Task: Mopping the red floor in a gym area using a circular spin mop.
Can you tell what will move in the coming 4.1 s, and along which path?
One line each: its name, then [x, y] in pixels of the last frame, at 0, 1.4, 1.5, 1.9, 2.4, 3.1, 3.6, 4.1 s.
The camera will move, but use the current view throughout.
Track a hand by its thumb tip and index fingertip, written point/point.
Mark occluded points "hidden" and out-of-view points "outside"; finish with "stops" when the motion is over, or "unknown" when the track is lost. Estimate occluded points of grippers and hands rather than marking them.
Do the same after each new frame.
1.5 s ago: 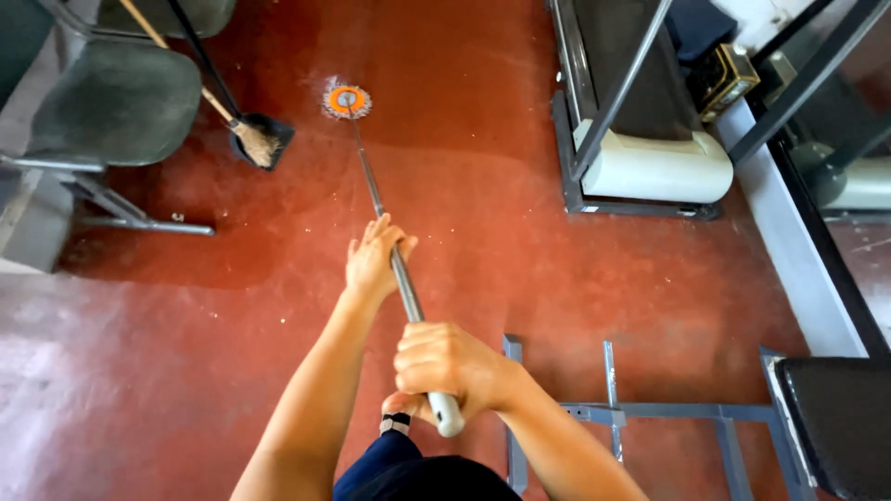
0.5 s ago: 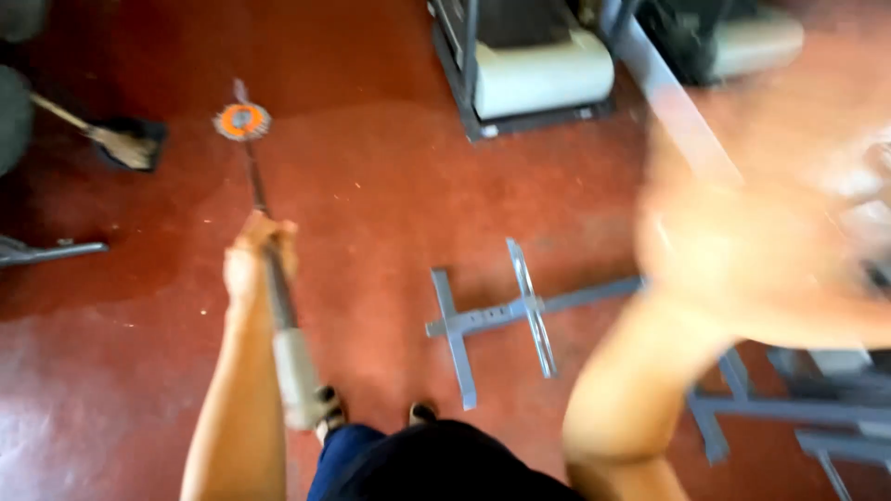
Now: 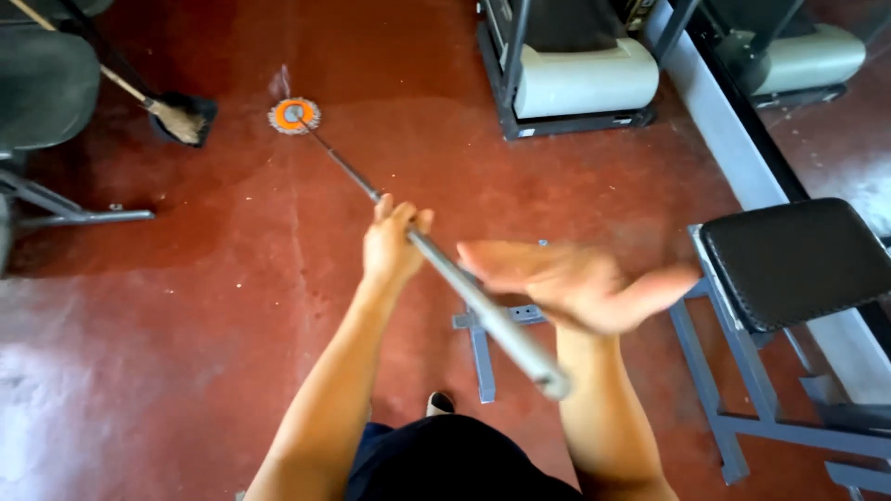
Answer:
spin mop with round orange head and metal handle: [376, 198] [248, 283] [223, 296] [337, 313] [539, 312] [373, 449] [407, 368] [576, 380]
left hand: [427, 219]/[415, 216] [343, 290]/[334, 294] [313, 294]/[304, 298] [412, 304]/[402, 306] [551, 314]/[539, 314] [444, 395]/[426, 409] [460, 344]/[450, 345] [591, 368]/[578, 371]
right hand: [678, 256]/[732, 245] outside outside outside outside outside outside outside

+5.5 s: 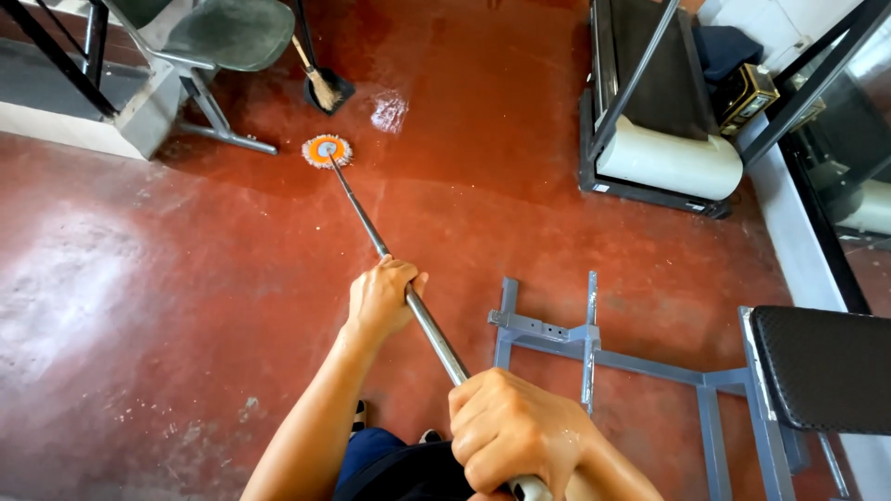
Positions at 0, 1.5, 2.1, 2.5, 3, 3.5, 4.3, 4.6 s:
spin mop with round orange head and metal handle: [380, 248] [380, 250] [395, 243] [550, 275] [643, 296] [472, 304] [240, 314] [283, 293]
left hand: [415, 278]/[405, 293] [411, 275]/[403, 294] [431, 272]/[424, 285] [564, 325]/[563, 329] [638, 329]/[627, 326] [497, 327]/[480, 331] [332, 325]/[322, 334] [373, 309]/[373, 309]
right hand: [473, 495]/[505, 481] [419, 499]/[464, 487] outside outside [665, 466]/[683, 498] outside outside outside

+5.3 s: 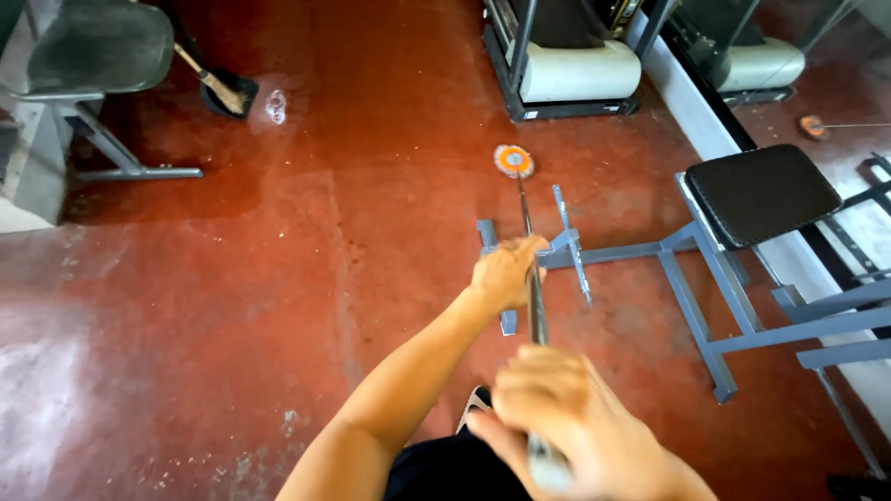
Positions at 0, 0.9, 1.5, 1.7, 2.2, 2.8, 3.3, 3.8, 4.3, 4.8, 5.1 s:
spin mop with round orange head and metal handle: [528, 232] [518, 225] [495, 188] [493, 183] [503, 170] [554, 130] [519, 53] [428, 1] [495, 70] [455, 34] [498, 67]
left hand: [536, 270]/[542, 255] [480, 301]/[494, 268] [418, 299]/[423, 276] [405, 295]/[411, 275] [426, 270]/[431, 254] [502, 186]/[505, 175] [474, 151]/[485, 123] [375, 103]/[383, 93] [365, 104]/[373, 97] [369, 91]/[375, 84] [393, 104]/[406, 79]
right hand: [477, 423]/[530, 435] [466, 292]/[496, 311] [442, 235]/[461, 247] [441, 233]/[455, 247] [449, 208]/[478, 243] [505, 205]/[512, 205] [455, 154]/[479, 140] [380, 64]/[385, 77] [438, 127]/[444, 126] [420, 84]/[420, 96] [453, 109]/[457, 115]

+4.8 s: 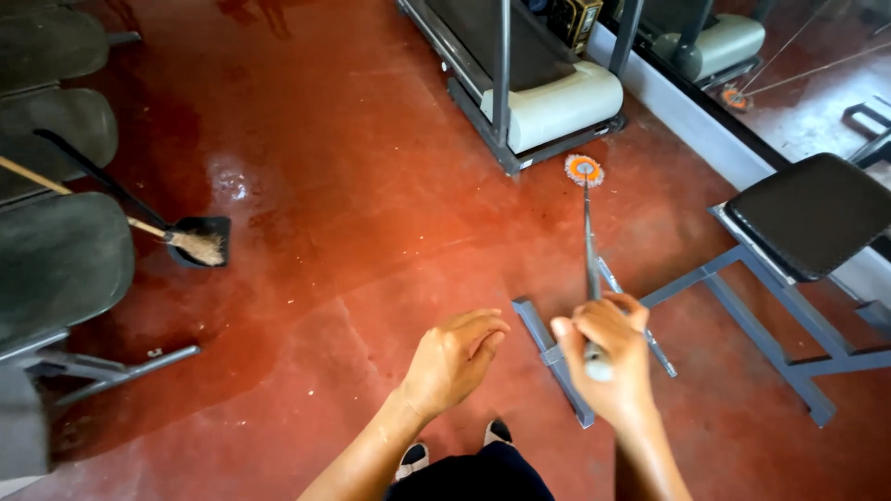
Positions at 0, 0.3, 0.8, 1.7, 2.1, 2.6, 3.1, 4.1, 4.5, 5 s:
spin mop with round orange head and metal handle: [589, 250] [579, 213] [610, 258] [600, 221] [627, 181] [635, 138] [595, 163] [641, 118] [647, 114] [601, 91]
left hand: [496, 340]/[502, 331] [535, 352]/[538, 314] [512, 349]/[522, 329] [496, 341]/[507, 328] [513, 294]/[518, 286] [543, 247]/[544, 240] [553, 242]/[545, 209] [617, 191]/[618, 181] [623, 180]/[622, 174] [567, 146]/[580, 155]
right hand: [561, 317]/[570, 338] [536, 269]/[543, 273] [562, 346]/[586, 387] [555, 284]/[565, 313] [581, 242]/[585, 239] [591, 210]/[599, 212] [541, 236]/[549, 233] [594, 199]/[593, 189] [595, 188]/[605, 183] [575, 204]/[595, 145]

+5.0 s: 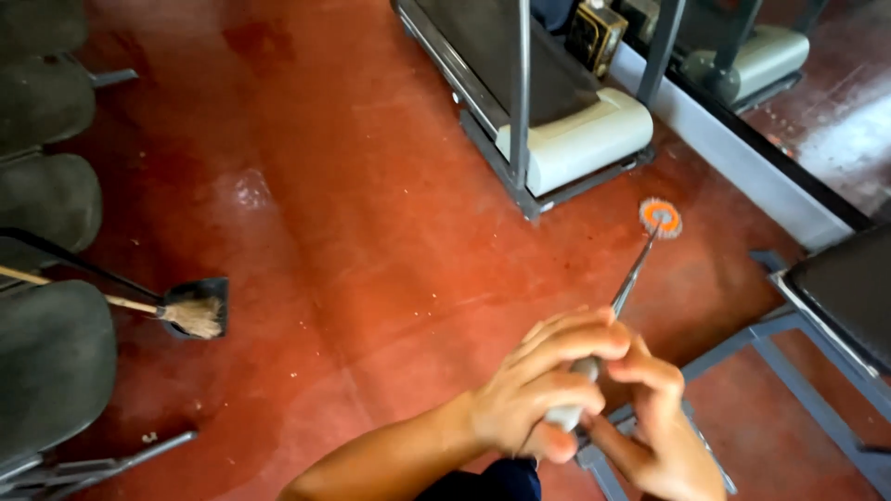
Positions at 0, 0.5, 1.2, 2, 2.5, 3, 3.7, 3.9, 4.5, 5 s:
spin mop with round orange head and metal handle: [631, 280] [602, 272] [731, 244] [579, 283] [650, 281] [724, 267] [639, 259] [640, 248] [669, 228] [648, 254]
left hand: [570, 452]/[596, 397] [540, 408]/[538, 409] [720, 341]/[685, 342] [524, 372]/[518, 376] [618, 379]/[602, 375] [694, 372]/[664, 367] [584, 347]/[580, 356] [588, 336]/[585, 344] [539, 313]/[537, 317] [514, 340]/[514, 342]
right hand: [588, 415]/[619, 353] [548, 436]/[534, 363] [652, 355]/[690, 292] [450, 407]/[458, 337] [566, 393]/[587, 339] [647, 369]/[667, 323] [511, 345]/[512, 314] [496, 334]/[529, 288] [561, 271]/[581, 247] [527, 314]/[548, 289]

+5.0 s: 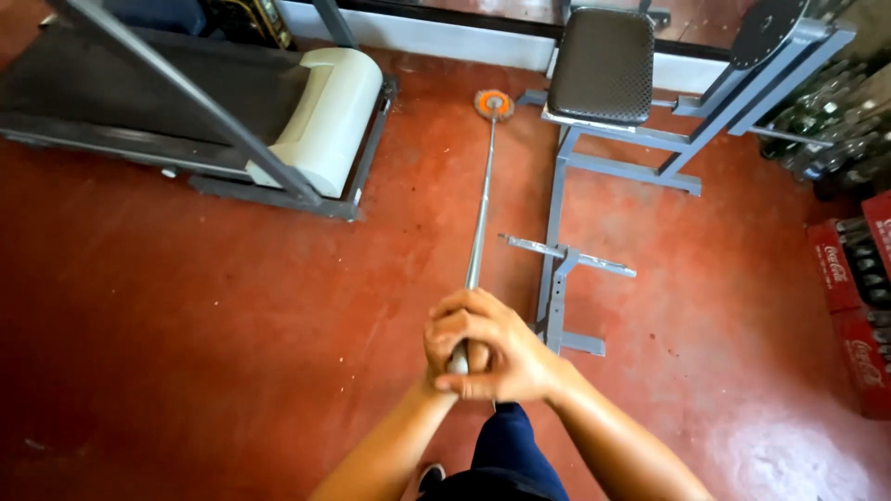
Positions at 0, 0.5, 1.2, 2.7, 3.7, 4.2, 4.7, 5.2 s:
spin mop with round orange head and metal handle: [482, 216] [519, 373] [628, 493] outside outside outside outside outside
left hand: [435, 370]/[436, 372] [527, 408]/[528, 410] outside outside outside outside outside outside
right hand: [431, 389]/[430, 347] outside outside outside outside outside outside outside

